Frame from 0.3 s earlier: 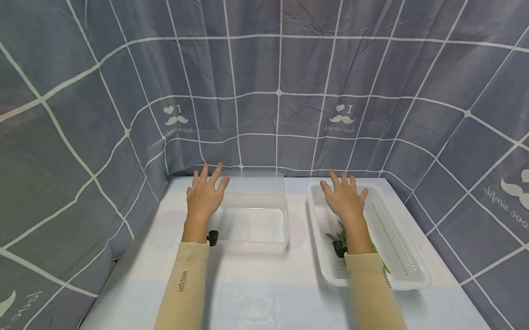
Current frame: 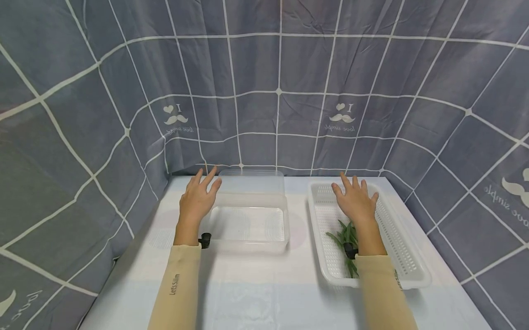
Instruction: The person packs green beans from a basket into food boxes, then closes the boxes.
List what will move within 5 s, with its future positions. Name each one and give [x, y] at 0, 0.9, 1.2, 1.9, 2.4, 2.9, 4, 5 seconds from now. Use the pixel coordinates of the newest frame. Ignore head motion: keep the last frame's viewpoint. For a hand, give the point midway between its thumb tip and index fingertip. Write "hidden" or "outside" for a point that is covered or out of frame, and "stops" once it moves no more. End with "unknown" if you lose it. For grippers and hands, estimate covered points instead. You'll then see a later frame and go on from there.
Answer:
green bean: [368, 234] [368, 234] [368, 234] [368, 234] [368, 234] [365, 233] [361, 229] [358, 215]
left hand: [214, 173] [202, 197] [202, 203] [204, 209] [204, 210] [203, 211] [201, 213] [202, 216]
right hand: [335, 178] [360, 193] [367, 205] [369, 223] [368, 231] [364, 230] [360, 226] [354, 210]

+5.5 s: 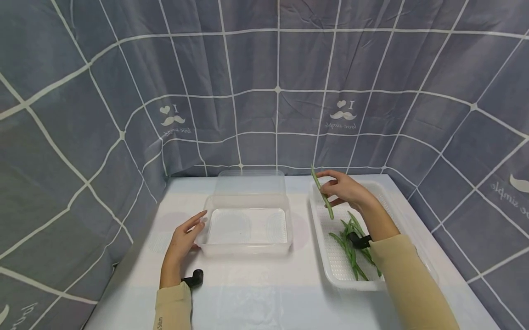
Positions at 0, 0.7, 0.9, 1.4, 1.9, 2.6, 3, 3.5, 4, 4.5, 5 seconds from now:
green bean: [323, 193] [269, 205] [265, 211] [266, 222] [265, 227] [261, 232] stops
right hand: [316, 182] [262, 199] [257, 205] [257, 217] [257, 223] [256, 218] [264, 200] [296, 190] [334, 197] [354, 209] [365, 221]

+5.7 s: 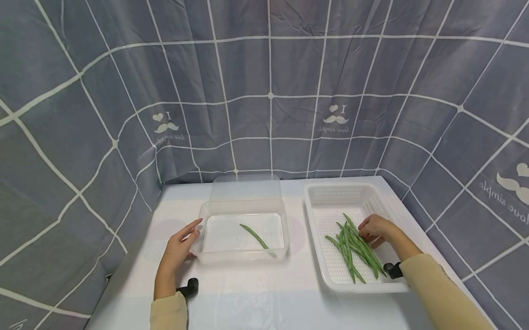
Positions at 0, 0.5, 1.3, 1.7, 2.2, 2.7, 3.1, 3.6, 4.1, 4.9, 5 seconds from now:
green bean: hidden [360, 244] [357, 238] [344, 225] [318, 215] [289, 214] [268, 219] [259, 227] [260, 232] [256, 238] [256, 238]
right hand: [359, 234] [355, 235] [349, 226] [335, 213] [308, 202] [278, 202] [258, 208] [248, 218] [251, 228] [250, 224] [249, 220]

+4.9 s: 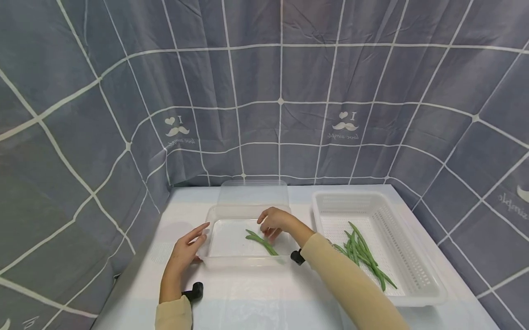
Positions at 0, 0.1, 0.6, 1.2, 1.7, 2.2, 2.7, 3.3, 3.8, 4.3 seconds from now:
right hand: [257, 228] [256, 224] [271, 206] [297, 199] [321, 204] [345, 217] [362, 226] [364, 235] [355, 239] [354, 238]

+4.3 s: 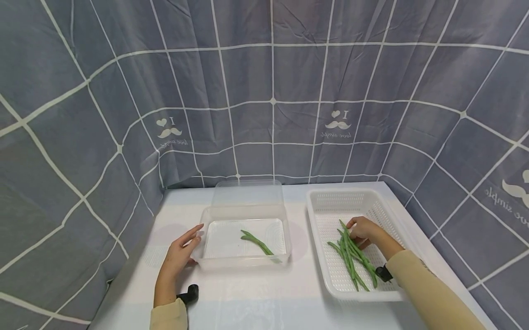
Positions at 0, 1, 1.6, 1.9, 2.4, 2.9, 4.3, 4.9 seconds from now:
green bean: [351, 240] [332, 220] [297, 209] [284, 210] [267, 220] [261, 234] [258, 242] [258, 241]
right hand: [348, 235] [325, 212] [292, 201] [279, 203] [261, 212] [253, 228] [253, 241] [257, 232]

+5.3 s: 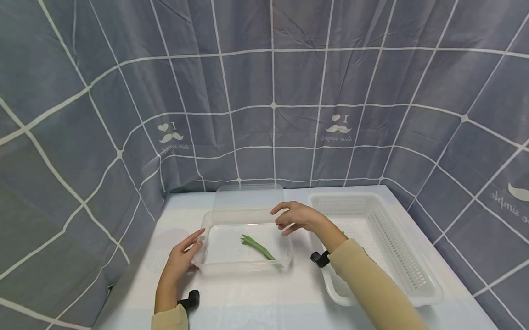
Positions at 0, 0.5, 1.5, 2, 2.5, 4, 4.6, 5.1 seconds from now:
green bean: hidden hidden hidden hidden hidden [347, 254] [340, 244] [324, 232]
right hand: [271, 219] [292, 208] [337, 220] [350, 232] [358, 242] [344, 250] [332, 237] [316, 224]

